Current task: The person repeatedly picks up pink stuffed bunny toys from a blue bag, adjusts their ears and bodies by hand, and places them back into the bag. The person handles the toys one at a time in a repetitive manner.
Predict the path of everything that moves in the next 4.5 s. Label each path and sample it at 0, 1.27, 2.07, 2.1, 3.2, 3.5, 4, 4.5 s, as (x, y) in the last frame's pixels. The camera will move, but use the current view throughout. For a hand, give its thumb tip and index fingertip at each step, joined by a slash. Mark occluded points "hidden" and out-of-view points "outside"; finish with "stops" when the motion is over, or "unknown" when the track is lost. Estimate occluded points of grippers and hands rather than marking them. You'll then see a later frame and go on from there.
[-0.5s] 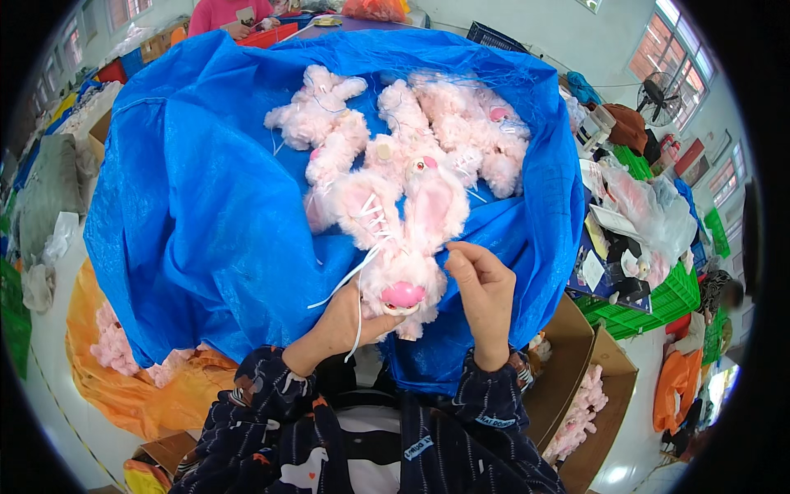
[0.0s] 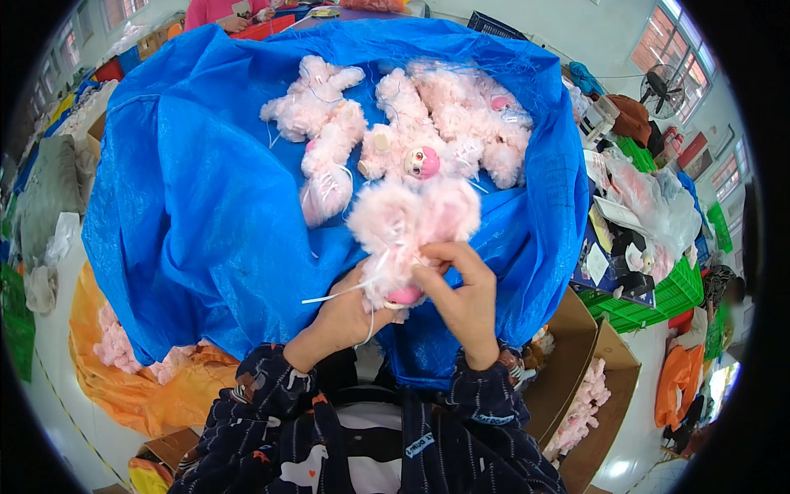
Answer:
pink stuffed bunny toy: (402, 249) (344, 247) (377, 243) (381, 240) (353, 251) (344, 269) (252, 276) (59, 275)
pink stuffed bunny toy: (331, 158) (331, 158) (331, 158) (331, 158) (331, 158) (331, 158) (331, 158) (346, 173)
left hand: (402, 311)/(394, 262) (332, 264)/(336, 251) (324, 278)/(323, 264) (328, 266)/(328, 257) (361, 301)/(367, 278) (353, 313)/(340, 279) (279, 333)/(270, 304) (94, 322)/(94, 298)
right hand: (425, 262)/(430, 263) (355, 285)/(361, 267) (395, 287)/(397, 278) (398, 284)/(400, 276) (385, 297)/(385, 286) (375, 298)/(365, 298) (344, 207)/(349, 175) (377, 194)/(374, 183)

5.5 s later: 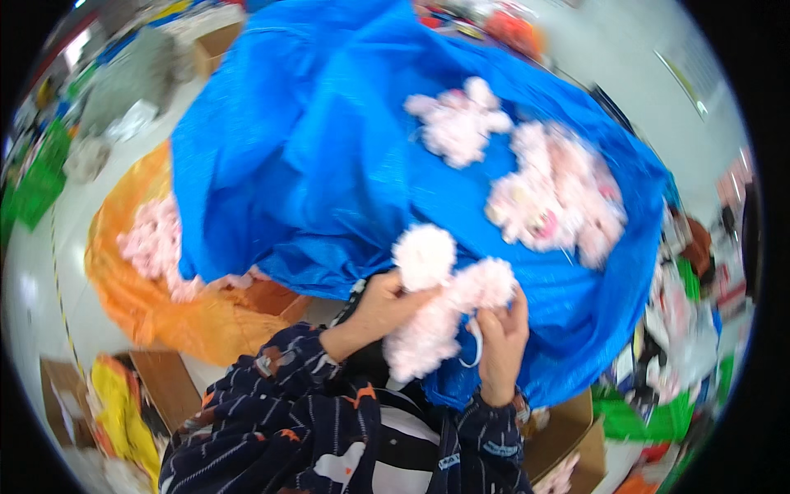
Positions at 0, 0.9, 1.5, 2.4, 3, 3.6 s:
pink stuffed bunny toy: (438, 306) (474, 296) (474, 308) (465, 316) (470, 317) (464, 328)
left hand: (434, 294)/(440, 280) (464, 336)/(477, 308) outside (426, 367)/(446, 339) (430, 355)/(442, 325) (425, 359)/(438, 331)
right hand: (482, 312)/(502, 281) (447, 323)/(461, 303) (510, 311)/(500, 298) (510, 304)/(498, 286) (516, 305)/(529, 293) (487, 321)/(495, 307)

